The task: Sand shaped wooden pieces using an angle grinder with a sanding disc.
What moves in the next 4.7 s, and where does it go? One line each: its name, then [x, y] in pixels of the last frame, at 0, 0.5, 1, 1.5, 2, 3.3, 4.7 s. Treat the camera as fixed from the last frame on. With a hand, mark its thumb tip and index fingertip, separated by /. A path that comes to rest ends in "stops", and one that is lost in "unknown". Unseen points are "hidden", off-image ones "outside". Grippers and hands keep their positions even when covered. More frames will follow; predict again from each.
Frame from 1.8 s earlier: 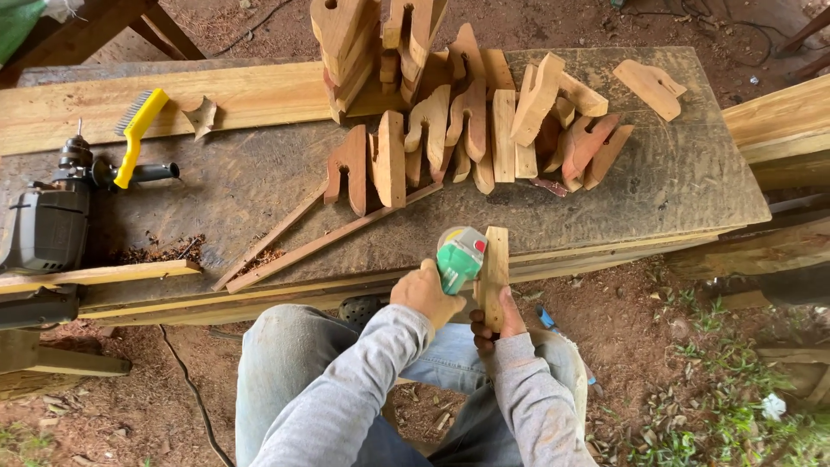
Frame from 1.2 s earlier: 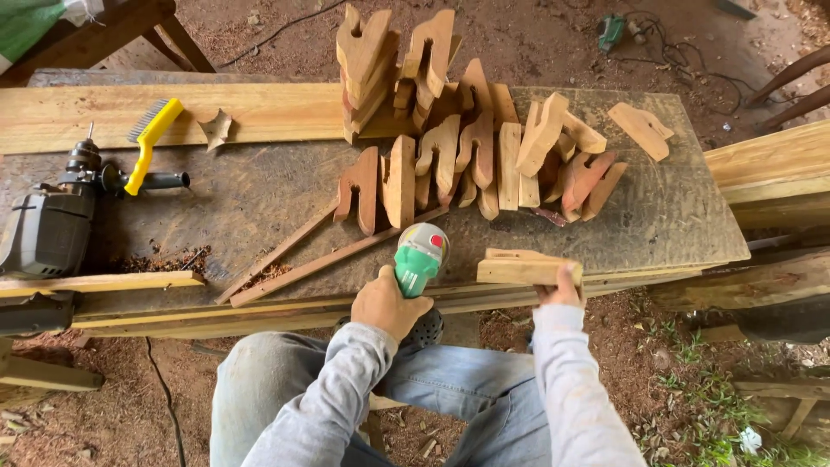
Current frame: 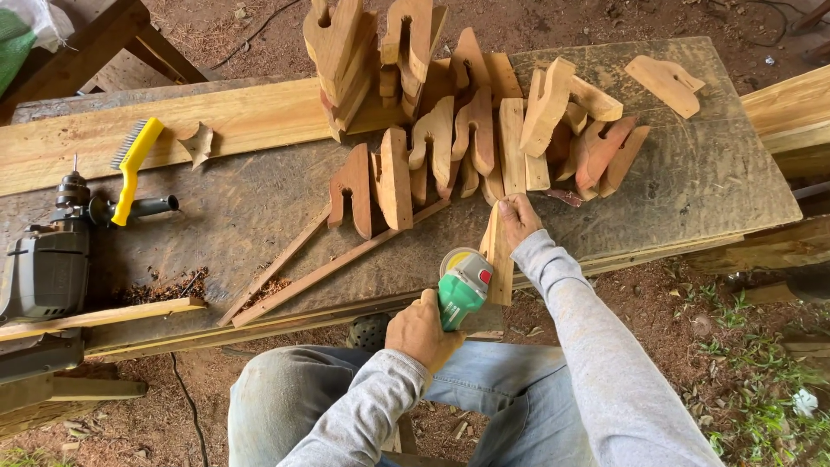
green angle grinder with sanding disc: [460, 292] [460, 293] [460, 293] [405, 265] [414, 268] [477, 289] [491, 298]
notched wooden piece with pale stripe: [498, 256] [497, 255] [496, 256] [512, 267] [534, 283] [509, 285] [514, 298]
left hand: [461, 335]/[435, 314] [459, 335]/[435, 316] [458, 336]/[434, 316] [428, 315]/[392, 293] [444, 310]/[408, 290] [483, 338]/[452, 308] [488, 339]/[464, 312]
right hand: [499, 202]/[500, 203] [498, 201]/[500, 202] [496, 203]/[499, 204] [534, 218]/[518, 221] [579, 235]/[557, 229] [545, 287]/[531, 287] [547, 303]/[530, 302]

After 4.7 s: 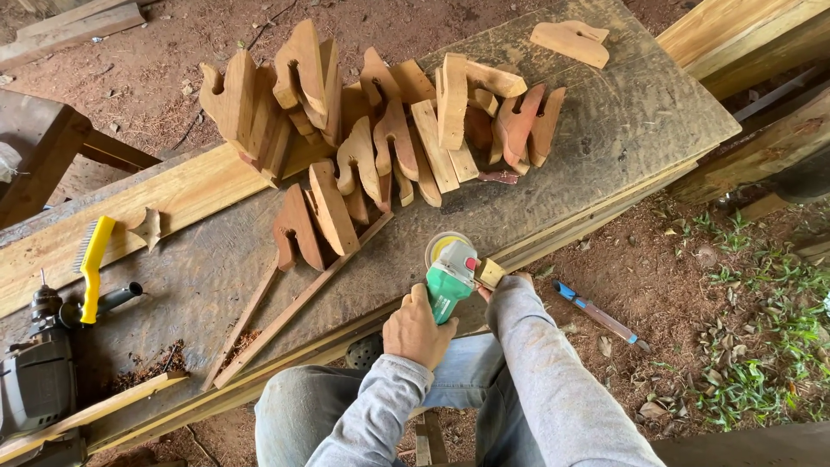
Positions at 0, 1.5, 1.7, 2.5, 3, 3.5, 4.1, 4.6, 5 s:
green angle grinder with sanding disc: [447, 283] [434, 273] [437, 275] [387, 283] [380, 296] [415, 294] [437, 293] stops
notched wooden piece with pale stripe: [488, 274] [482, 269] [484, 273] [498, 270] [503, 261] [487, 273] [486, 277] stops
left hand: [454, 323]/[426, 304] [450, 310]/[418, 296] [453, 311]/[422, 298] [420, 315]/[395, 306] [412, 332]/[387, 320] [434, 337]/[400, 319] [446, 338]/[418, 321] [445, 334]/[414, 319] [452, 333]/[420, 318]
right hand: [520, 270]/[505, 273] [509, 268]/[486, 264] [508, 273]/[487, 269] [521, 251]/[496, 251] [500, 264]/[499, 276] [489, 297]/[505, 267] stops

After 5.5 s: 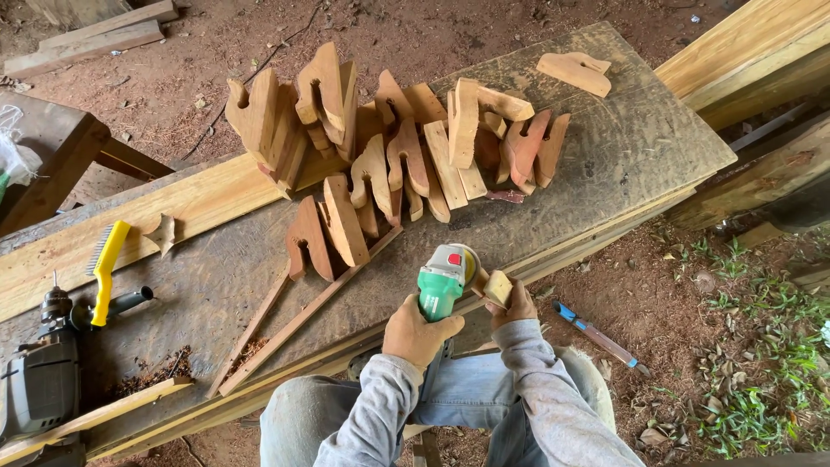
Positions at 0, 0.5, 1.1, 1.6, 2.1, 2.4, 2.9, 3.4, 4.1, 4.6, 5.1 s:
green angle grinder with sanding disc: [441, 284] [437, 284] [448, 283] [436, 276] [449, 281] [447, 282] [439, 280] [422, 277] [395, 285] stops
notched wooden piece with pale stripe: [493, 288] [495, 288] [493, 284] [486, 283] [489, 282] [487, 281] [485, 285] [485, 284] [487, 281] [486, 283] [489, 270]
left hand: [466, 316]/[434, 308] [464, 312]/[443, 310] [460, 324]/[429, 309] [453, 317]/[419, 301] [459, 323]/[427, 306] [459, 324]/[427, 307] [457, 320]/[422, 305] [451, 312]/[419, 305] [412, 314]/[405, 310] [413, 320]/[408, 320] [420, 327]/[409, 322]
right hand: [484, 302]/[503, 276] [484, 303]/[504, 279] [485, 302]/[503, 276] [484, 302]/[501, 277] [483, 303]/[500, 277] [481, 302]/[499, 277] [481, 302]/[499, 277] [479, 302]/[500, 278] [476, 307]/[482, 270] [494, 313]/[476, 281] [477, 311]/[489, 260]

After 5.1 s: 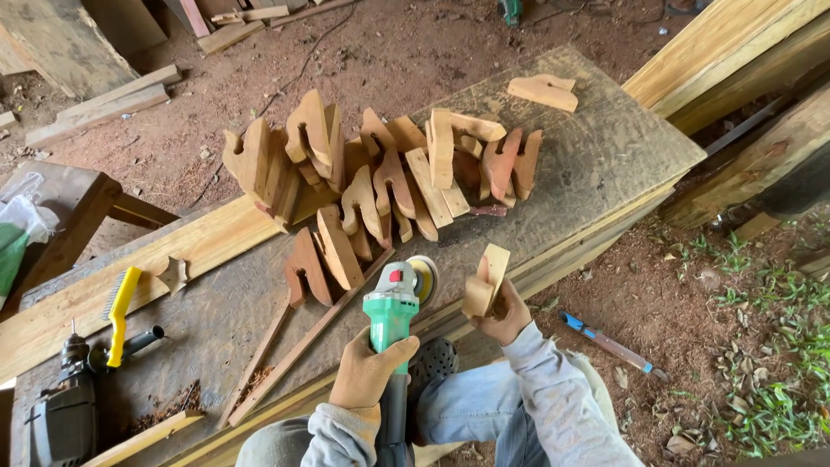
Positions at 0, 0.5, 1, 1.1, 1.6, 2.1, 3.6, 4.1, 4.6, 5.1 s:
green angle grinder with sanding disc: [390, 309] [425, 318] [396, 312] [401, 317] [435, 335] [428, 339] [403, 333] [391, 321] [384, 317] [381, 316]
notched wooden piece with pale stripe: [485, 283] [480, 284] [474, 290] [479, 288] [484, 282] [486, 290] [484, 293] [473, 295] [489, 311] [492, 288]
left hand: [411, 342]/[404, 339] [449, 361]/[429, 343] [421, 350]/[406, 338] [425, 356]/[408, 343] [455, 383]/[432, 357] [450, 382]/[427, 363] [422, 372]/[411, 359] [413, 360]/[398, 349] [409, 353]/[394, 344] [404, 351]/[391, 342]
right hand: [477, 324]/[484, 273] [469, 325]/[474, 286] [470, 325]/[479, 279] [475, 320]/[482, 276] [475, 318]/[485, 270] [483, 305]/[492, 262] [485, 305]/[493, 262] [491, 332]/[473, 287] [513, 300]/[485, 286] [516, 277]/[500, 270]

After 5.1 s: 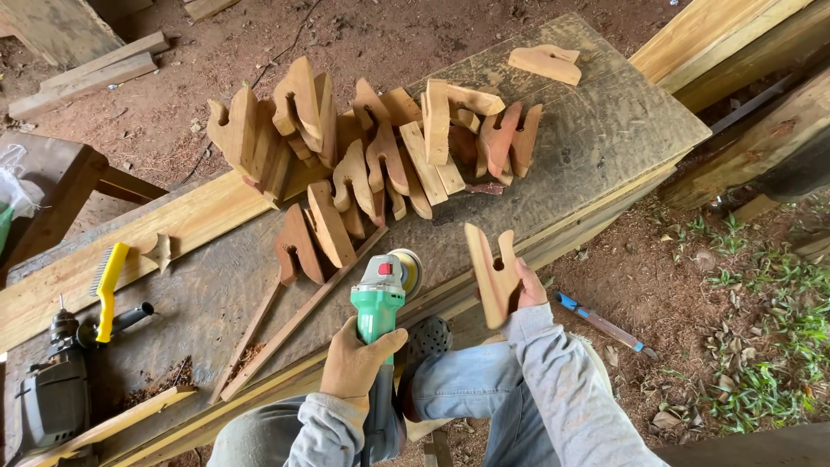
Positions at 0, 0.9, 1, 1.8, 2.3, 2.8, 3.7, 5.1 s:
green angle grinder with sanding disc: [377, 300] [383, 303] [391, 298] [457, 304] [437, 292] [439, 294] [435, 296] [422, 292]
notched wooden piece with pale stripe: [493, 274] [466, 269] [472, 271] [494, 293] [488, 298] [491, 297] [482, 300] [474, 297]
left hand: [400, 335]/[387, 326] [406, 336]/[393, 326] [413, 335]/[399, 325] [473, 348]/[439, 328] [466, 327]/[436, 316] [461, 331]/[432, 317] [447, 333]/[418, 318] [450, 323]/[420, 315]
right hand: [517, 264]/[502, 255] [489, 277]/[491, 259] [484, 286]/[496, 271] [486, 307]/[493, 284] [488, 314]/[494, 292] [488, 312]/[493, 284] [490, 321]/[496, 293] [482, 322]/[488, 300]

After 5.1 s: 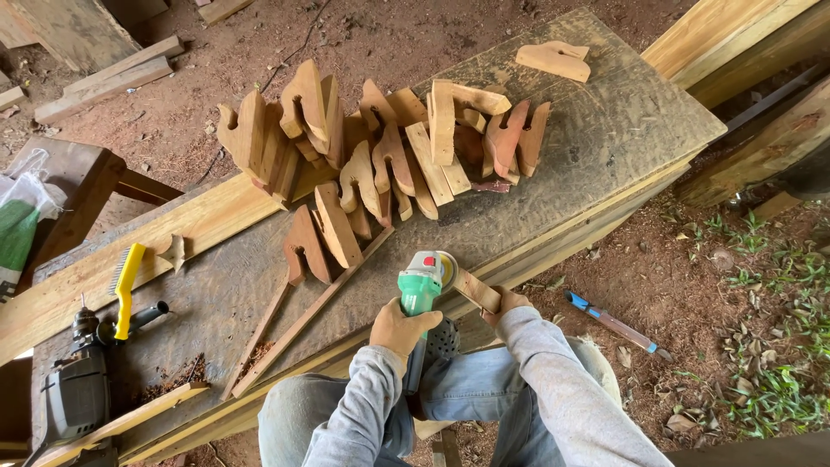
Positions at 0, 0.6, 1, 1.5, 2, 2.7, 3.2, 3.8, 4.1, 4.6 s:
green angle grinder with sanding disc: [420, 285] [412, 282] [421, 290] [433, 292] [422, 293] [421, 288] [434, 280] [428, 271] [440, 277] [443, 279]
right hand: [484, 315]/[491, 293] [487, 315]/[491, 293] [482, 314]/[489, 294] [469, 315]/[482, 298] [465, 312]/[479, 294] [466, 312]/[480, 293] [470, 313]/[482, 295] [489, 315]/[501, 297] [501, 316]/[494, 288] [499, 318]/[493, 288]

